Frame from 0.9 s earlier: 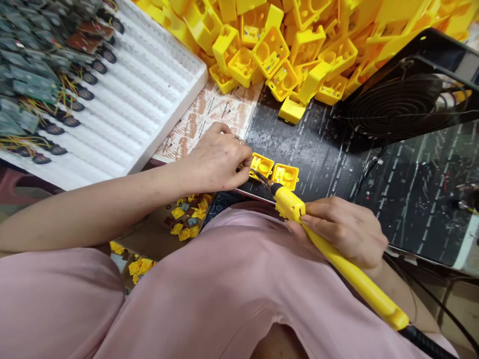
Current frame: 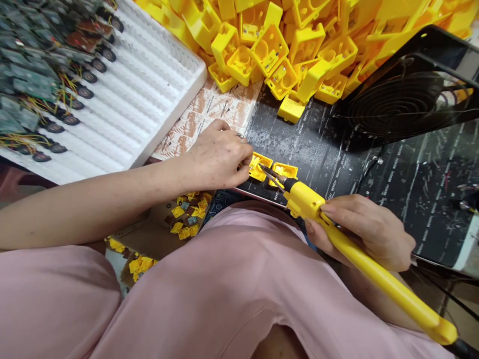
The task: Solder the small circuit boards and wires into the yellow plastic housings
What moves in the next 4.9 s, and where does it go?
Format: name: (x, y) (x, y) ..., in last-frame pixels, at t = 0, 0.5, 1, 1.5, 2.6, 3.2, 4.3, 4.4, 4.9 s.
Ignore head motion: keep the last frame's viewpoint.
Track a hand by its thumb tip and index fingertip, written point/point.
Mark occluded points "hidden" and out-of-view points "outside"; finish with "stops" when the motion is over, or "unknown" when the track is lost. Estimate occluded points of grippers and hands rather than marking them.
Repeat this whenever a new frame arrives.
yellow soldering gun: (307, 201) (317, 196) (308, 192) (302, 189) hidden (291, 199) (307, 190) (308, 189) (315, 184)
left hand: (244, 163)/(237, 168) (241, 159)/(241, 168) (245, 154)/(242, 159) (246, 153)/(241, 160) (244, 158)/(238, 165) (243, 159)/(238, 166) (248, 152)/(246, 155) (248, 152)/(246, 154) (246, 144)/(249, 153)
right hand: (302, 212)/(314, 216) (311, 207)/(323, 212) (300, 205)/(316, 212) (297, 199)/(315, 214) unknown

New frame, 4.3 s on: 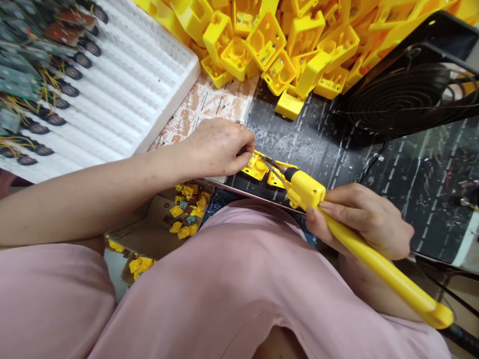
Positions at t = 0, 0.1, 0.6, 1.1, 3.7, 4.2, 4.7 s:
yellow soldering gun: (307, 190) (308, 189) (316, 185) (317, 198) hidden hidden (325, 156)
yellow plastic housing: (256, 166) (257, 165) (256, 165) (255, 164) (229, 188) hidden hidden
yellow plastic housing: (281, 175) (281, 175) (281, 175) (281, 175) (281, 175) (286, 173) (291, 171)
left hand: (245, 151)/(244, 153) (246, 150)/(244, 153) (244, 143)/(247, 152) (244, 157)/(235, 168) (229, 199)/(244, 182) (66, 116)/outside (30, 112)/(23, 107)
right hand: (306, 199)/(322, 214) (304, 199)/(320, 214) (311, 199)/(336, 179) (319, 206)/(327, 200) unknown

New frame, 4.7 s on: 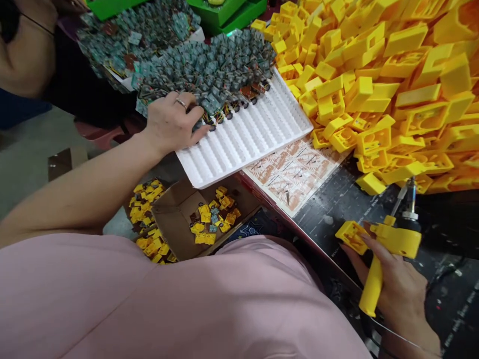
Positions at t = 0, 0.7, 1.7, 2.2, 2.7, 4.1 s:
yellow soldering gun: (398, 240) (383, 230) (461, 258) outside (432, 144) (435, 251)
yellow plastic housing: (353, 236) (344, 227) (334, 228) stops
yellow plastic housing: (370, 183) (370, 183) (376, 185) (376, 184) (362, 202) (343, 210)
yellow plastic housing: hidden hidden hidden hidden (372, 176) (365, 226)
left hand: (205, 120)/(195, 113) (266, 129)/(266, 122) (354, 185)/(361, 178) (356, 187)/(364, 173) (358, 196)/(339, 192) (301, 182)/(300, 182)
right hand: (350, 243)/(363, 225) (338, 235)/(345, 223) (347, 247)/(400, 235) (413, 217)/(420, 193) (393, 171)/(382, 159) (363, 252)/(393, 240)

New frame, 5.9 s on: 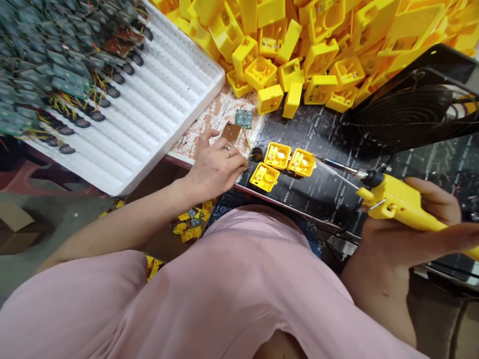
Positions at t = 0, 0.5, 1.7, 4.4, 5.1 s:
yellow soldering gun: (344, 199) (332, 218) hidden (336, 185) (345, 179)
left hand: (244, 160)/(243, 166) (249, 171)/(249, 178) (252, 172)/(246, 178) (233, 141)/(234, 146) (262, 147)/(258, 152)

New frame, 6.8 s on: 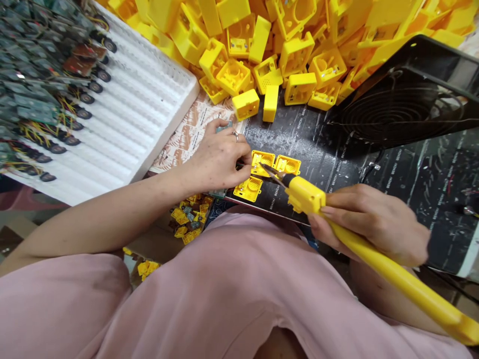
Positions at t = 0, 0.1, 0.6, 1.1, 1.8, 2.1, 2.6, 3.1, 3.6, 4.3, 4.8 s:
yellow soldering gun: (306, 195) (309, 194) (316, 187) (309, 188) (299, 179) (296, 182) (325, 177) (323, 146) (320, 89) (364, 148) (364, 180)
yellow plastic housing: (287, 167) (287, 167) (287, 167) (287, 167) (287, 167) (287, 167) (287, 167) (287, 168) (277, 136) (268, 149) (268, 149)
small brown circuit board with wires: hidden hidden hidden hidden hidden hidden hidden hidden (235, 156) (241, 152) (246, 159)
left hand: (245, 163)/(242, 169) (245, 163)/(242, 168) (248, 155)/(247, 166) (248, 154)/(248, 157) (249, 146)/(251, 147) (252, 147)/(252, 151) (251, 148)/(250, 152) (258, 157)/(268, 144) (212, 142)/(228, 142) (230, 139)/(228, 142) (249, 146)/(244, 146)
right hand: (295, 210)/(314, 214) (300, 213)/(315, 219) (313, 200)/(351, 171) (305, 201)/(320, 198) (297, 188)/(310, 200) (289, 193)/(307, 203) (319, 196)/(335, 192) (287, 184)/(291, 169) (273, 154)/(279, 128) (313, 201)/(327, 165) (386, 192)/(393, 158)

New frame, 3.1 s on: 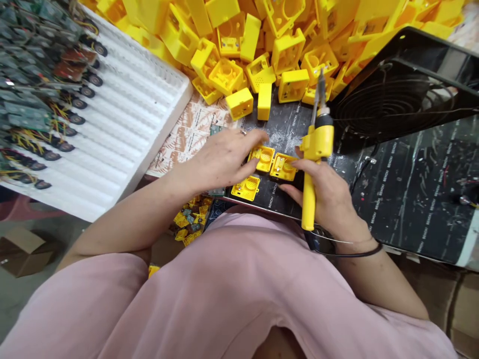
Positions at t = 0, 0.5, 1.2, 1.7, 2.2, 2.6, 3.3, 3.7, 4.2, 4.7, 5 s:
yellow soldering gun: (319, 143) (313, 86) (358, 142) (360, 175) (303, 184) (293, 180) (316, 176) (316, 174) (319, 171) stops
yellow plastic housing: (261, 159) (256, 170) stops
yellow plastic housing: (284, 167) (272, 135) (264, 148) stops
small brown circuit board with wires: hidden (232, 157) (238, 152) (243, 159) (241, 167) (242, 167) (241, 168) (242, 167) (234, 168) stops
small green circuit board with wires: (216, 131) (218, 130) (210, 132) hidden hidden hidden hidden hidden (231, 140) (230, 147) hidden
left hand: (255, 157)/(264, 143) (208, 144)/(225, 143) (226, 140)/(225, 142) (245, 146)/(241, 146) (248, 150)/(244, 151) (246, 150)/(246, 152) (246, 150)/(245, 151) (247, 150)/(243, 150) (240, 147)/(244, 148) (234, 153)/(230, 153) (244, 150)/(241, 155)
right hand: (285, 183)/(288, 167) (270, 153)/(275, 126) (310, 198)/(323, 161) (382, 186)/(388, 152) (297, 196)/(312, 201) (290, 197)/(304, 204) (306, 193)/(318, 187) (307, 190)/(330, 171) (310, 187)/(338, 160) (313, 188)/(340, 167) (312, 189)/(337, 168)

